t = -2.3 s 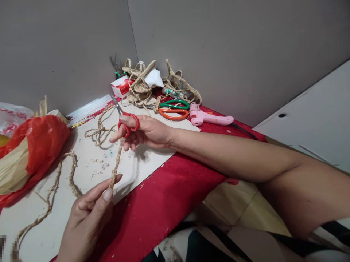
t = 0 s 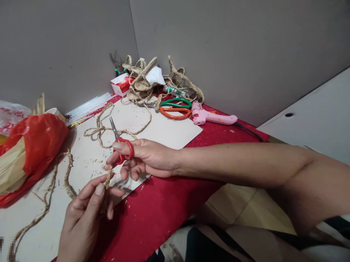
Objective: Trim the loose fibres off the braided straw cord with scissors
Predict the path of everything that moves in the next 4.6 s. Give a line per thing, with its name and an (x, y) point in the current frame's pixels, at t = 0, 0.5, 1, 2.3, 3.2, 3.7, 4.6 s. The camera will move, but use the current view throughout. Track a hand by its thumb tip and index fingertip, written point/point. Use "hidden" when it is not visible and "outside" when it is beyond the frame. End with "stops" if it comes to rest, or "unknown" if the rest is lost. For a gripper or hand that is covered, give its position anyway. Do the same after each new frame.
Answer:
small red-handled scissors: (118, 140) (126, 126) (119, 131) (123, 170) (119, 164) (122, 172) (125, 175)
long braided straw cord: (108, 179) (116, 174) (109, 175) (103, 174) (99, 175) (100, 175) (102, 178)
left hand: (104, 186)/(108, 177) (119, 196)/(122, 190) (110, 190)/(113, 180) (104, 183)/(103, 173) (101, 181)/(98, 167) (104, 181)/(101, 176) (107, 188)/(102, 180)
right hand: (112, 147)/(109, 166) (116, 129)/(119, 147) (111, 142)/(120, 153) (134, 176)/(140, 164) (128, 171)/(137, 167) (133, 179)/(137, 165) (135, 181)/(142, 171)

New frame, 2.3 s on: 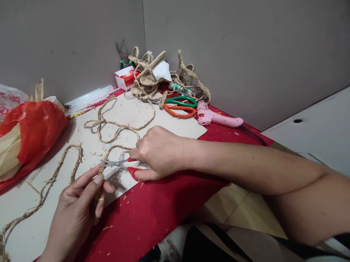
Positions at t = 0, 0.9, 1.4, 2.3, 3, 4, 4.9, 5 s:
small red-handled scissors: (124, 164) (120, 158) (122, 167) (125, 170) (124, 169) (122, 171) (121, 130) (122, 129)
left hand: (104, 177)/(103, 166) (101, 174)/(98, 160) (104, 174)/(100, 169) (107, 182)/(102, 174) (107, 178)/(104, 168) (111, 181)/(105, 174) (105, 176)/(102, 169) (106, 179)/(103, 171)
right hand: (135, 172)/(141, 159) (129, 166)/(138, 162) (134, 175)/(138, 161) (135, 177)/(142, 167) (136, 175)/(141, 167) (133, 179)/(138, 169) (116, 144)/(127, 148) (115, 144)/(132, 145)

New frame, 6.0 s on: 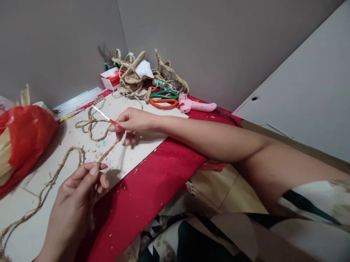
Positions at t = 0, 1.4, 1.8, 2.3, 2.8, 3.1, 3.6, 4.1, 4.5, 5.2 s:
small red-handled scissors: (111, 122) (113, 159) (113, 159) (112, 158) (105, 134) (100, 140) (104, 133) (102, 133) (109, 146) (112, 155)
long braided straw cord: (101, 159) (93, 159) (92, 159) (88, 159) (96, 158) (112, 166) (119, 165) (117, 165) (91, 156) (92, 157)
left hand: (102, 167)/(104, 169) (98, 167)/(94, 163) (95, 166)/(93, 162) (90, 165)/(89, 159) (101, 169)/(95, 160) (111, 176)/(107, 168) (115, 186)/(111, 179) unknown
right hand: (104, 133)/(117, 138) (122, 166)/(131, 157) (122, 164)/(130, 159) (122, 163)/(130, 156) (110, 148)/(122, 148) (108, 151)/(101, 147) (111, 144)/(115, 145) (110, 143)/(110, 141) (117, 151)/(126, 148) (124, 161)/(131, 152)

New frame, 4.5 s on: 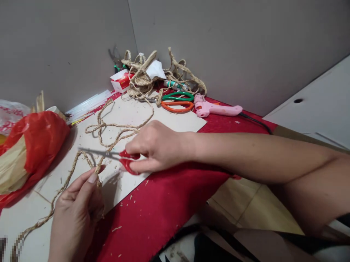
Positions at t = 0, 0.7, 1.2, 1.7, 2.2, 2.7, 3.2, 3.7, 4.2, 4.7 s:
small red-handled scissors: (118, 156) (121, 166) (121, 164) (121, 168) (122, 166) (124, 168) (120, 162) (120, 165) stops
left hand: (98, 174)/(99, 170) (99, 175)/(99, 172) (101, 175)/(99, 173) (100, 177)/(99, 174) (102, 178)/(98, 175) (100, 177)/(100, 174) (95, 175)/(95, 169) (95, 177)/(99, 172) (97, 179)/(97, 167) (102, 179)/(104, 174)
right hand: (127, 164)/(136, 158) (134, 173)/(142, 162) (133, 172)/(142, 161) (133, 175)/(142, 162) (134, 174)/(142, 162) (135, 176)/(141, 166) (133, 168)/(140, 163) stops

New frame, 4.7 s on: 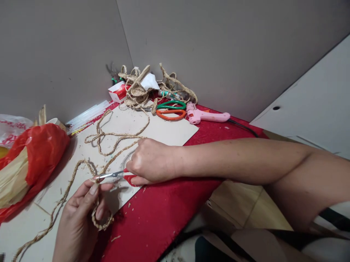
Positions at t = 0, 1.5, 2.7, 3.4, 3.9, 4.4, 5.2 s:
left hand: (102, 188)/(103, 183) (105, 188)/(98, 182) (95, 191)/(89, 186) (94, 189)/(88, 185) (97, 188)/(90, 184) unknown
right hand: (132, 179)/(138, 170) (130, 180)/(139, 171) (131, 186)/(139, 172) (129, 184)/(137, 172) (130, 184)/(138, 175) (128, 181)/(136, 172) (132, 182)/(138, 168)

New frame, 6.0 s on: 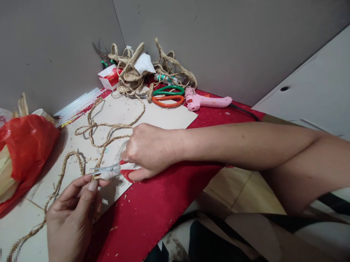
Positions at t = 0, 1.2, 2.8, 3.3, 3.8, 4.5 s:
long braided straw cord: (95, 175) (88, 174) hidden (93, 175) (91, 175) (87, 175)
left hand: (98, 183)/(92, 178) (94, 182)/(90, 171) unknown

